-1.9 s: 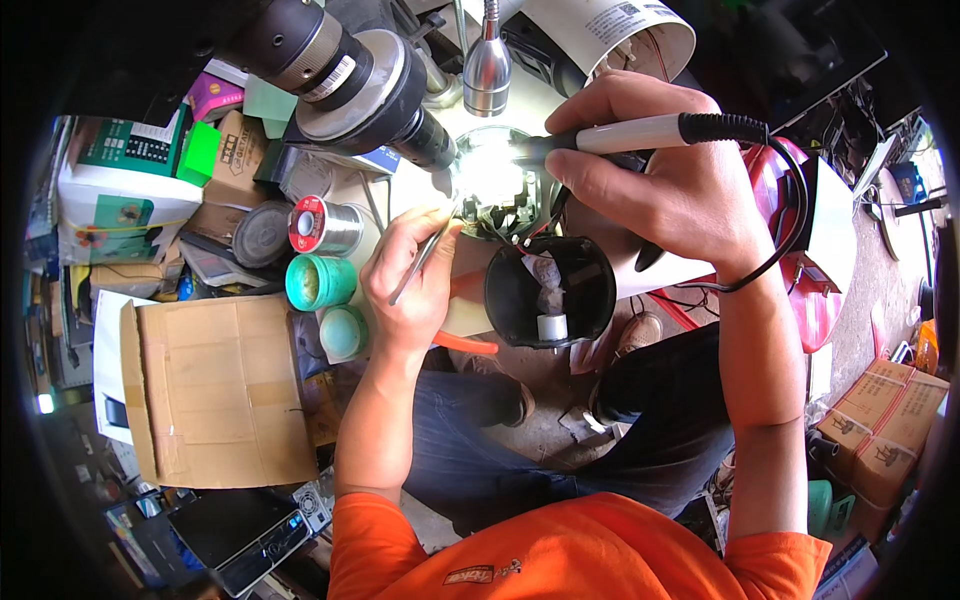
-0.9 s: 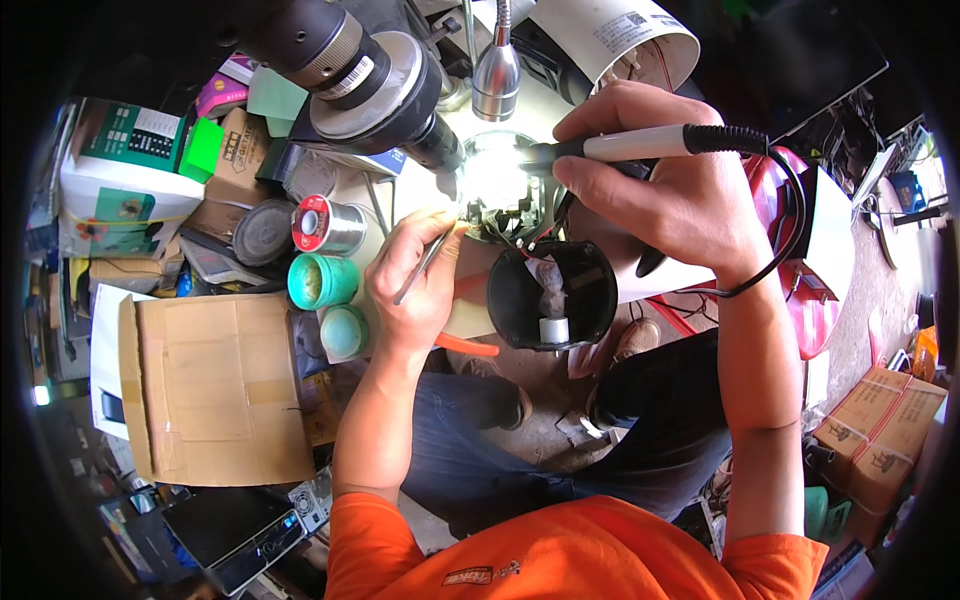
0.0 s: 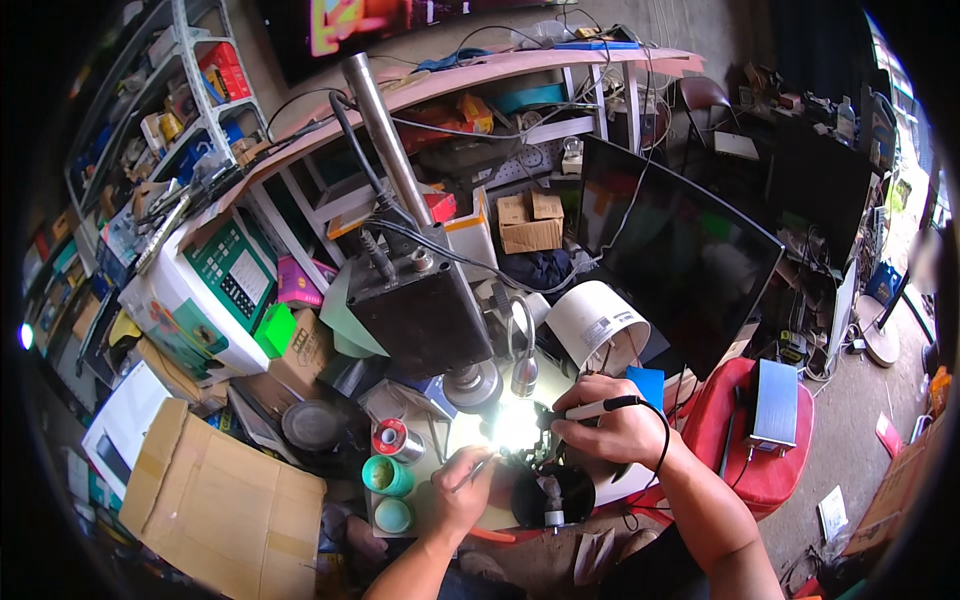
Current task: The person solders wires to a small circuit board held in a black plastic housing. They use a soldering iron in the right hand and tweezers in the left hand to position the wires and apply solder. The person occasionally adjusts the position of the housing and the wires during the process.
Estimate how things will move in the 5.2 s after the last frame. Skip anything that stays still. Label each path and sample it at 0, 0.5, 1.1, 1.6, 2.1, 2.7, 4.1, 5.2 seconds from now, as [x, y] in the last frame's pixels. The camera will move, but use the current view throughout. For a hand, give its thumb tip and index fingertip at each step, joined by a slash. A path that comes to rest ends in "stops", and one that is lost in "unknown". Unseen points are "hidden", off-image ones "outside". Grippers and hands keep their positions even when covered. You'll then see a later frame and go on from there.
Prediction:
soldering iron with white and black handle: [583, 411] [583, 411] [583, 412] [588, 409] [704, 441] hidden hidden hidden
metal tweezers: [474, 469] [472, 469] [473, 470] [471, 467] [442, 473] [474, 515] [579, 421] hidden
left hand: [495, 460]/[487, 452] [494, 458]/[488, 450] [495, 459]/[487, 449] [491, 461]/[482, 450] [469, 459]/[461, 448] [499, 502]/[484, 491] [507, 473]/[499, 448] [488, 462]/[489, 444]
right hand: [560, 431]/[562, 413] [559, 432]/[560, 415] [559, 433]/[561, 414] [565, 430]/[566, 410] [678, 464]/[685, 434] [791, 404]/[781, 380] [557, 429]/[565, 408] [564, 401]/[565, 385]

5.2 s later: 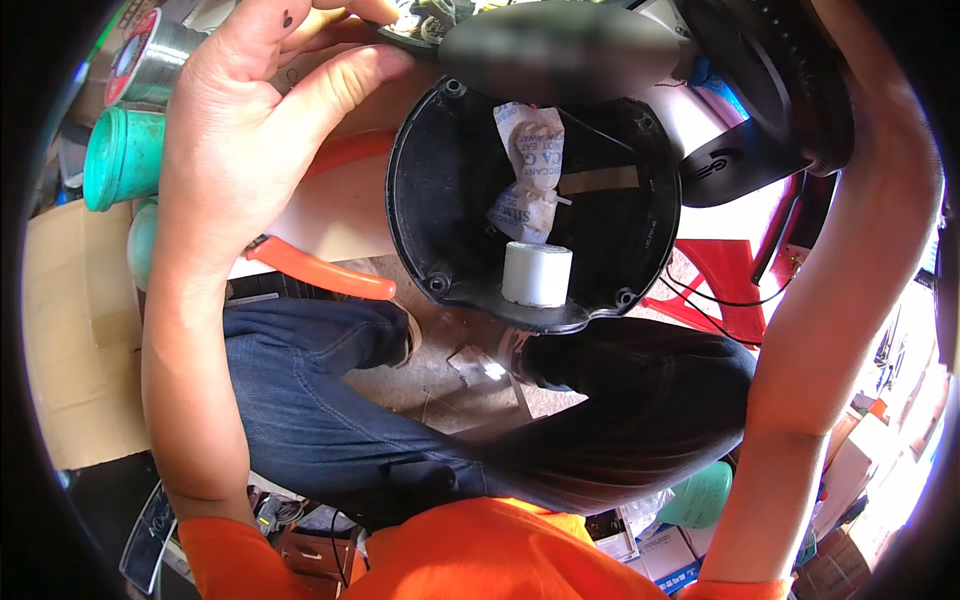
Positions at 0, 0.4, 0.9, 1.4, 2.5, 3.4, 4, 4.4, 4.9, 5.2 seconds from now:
small circuit board in round black mount: [458, 18] [465, 2] hidden hidden outside outside outside stops
black plastic bowl-shaped housing: [533, 202] [542, 204] [546, 205] [554, 205] stops
left hand: [355, 66]/[369, 17] [359, 69]/[376, 16] [367, 67]/[379, 14] [375, 68]/[391, 14] [372, 68]/[396, 14] [373, 74]/[392, 31] [382, 66]/[404, 21] [380, 62]/[404, 22] [380, 67]/[403, 25] [386, 65]/[408, 20]

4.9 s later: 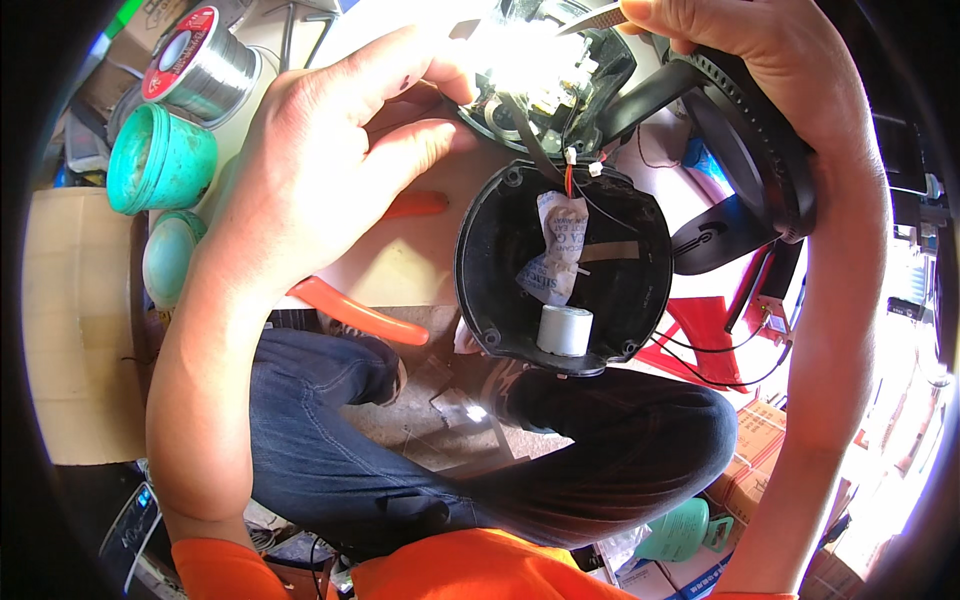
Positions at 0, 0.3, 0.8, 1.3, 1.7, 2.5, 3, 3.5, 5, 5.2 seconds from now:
metal tweezers: [602, 18] [610, 19] [615, 13] [920, 252] hidden hidden [813, 252] [806, 245] [799, 249] [799, 249]
small circuit board in round black mount: [540, 72] [547, 72] [546, 66] [601, 44] [601, 44] [523, 68] [519, 66] [509, 65] stops
left hand: [423, 128]/[451, 93] [430, 127]/[457, 90] [433, 123]/[461, 85] [414, 160]/[409, 62] [580, 373]/[656, 365] [453, 132]/[475, 76] [442, 130]/[450, 79] [434, 129]/[438, 82] [436, 129]/[430, 86] [436, 130]/[428, 92]
right hand: [629, 8]/[648, 8] [641, 9]/[662, 11] [639, 1]/[653, 4] [824, 230]/[857, 218] [565, 438]/[621, 455] [839, 270]/[833, 265] [826, 258]/[820, 254] [818, 254]/[812, 255] [811, 256]/[805, 261] [811, 257]/[806, 263]

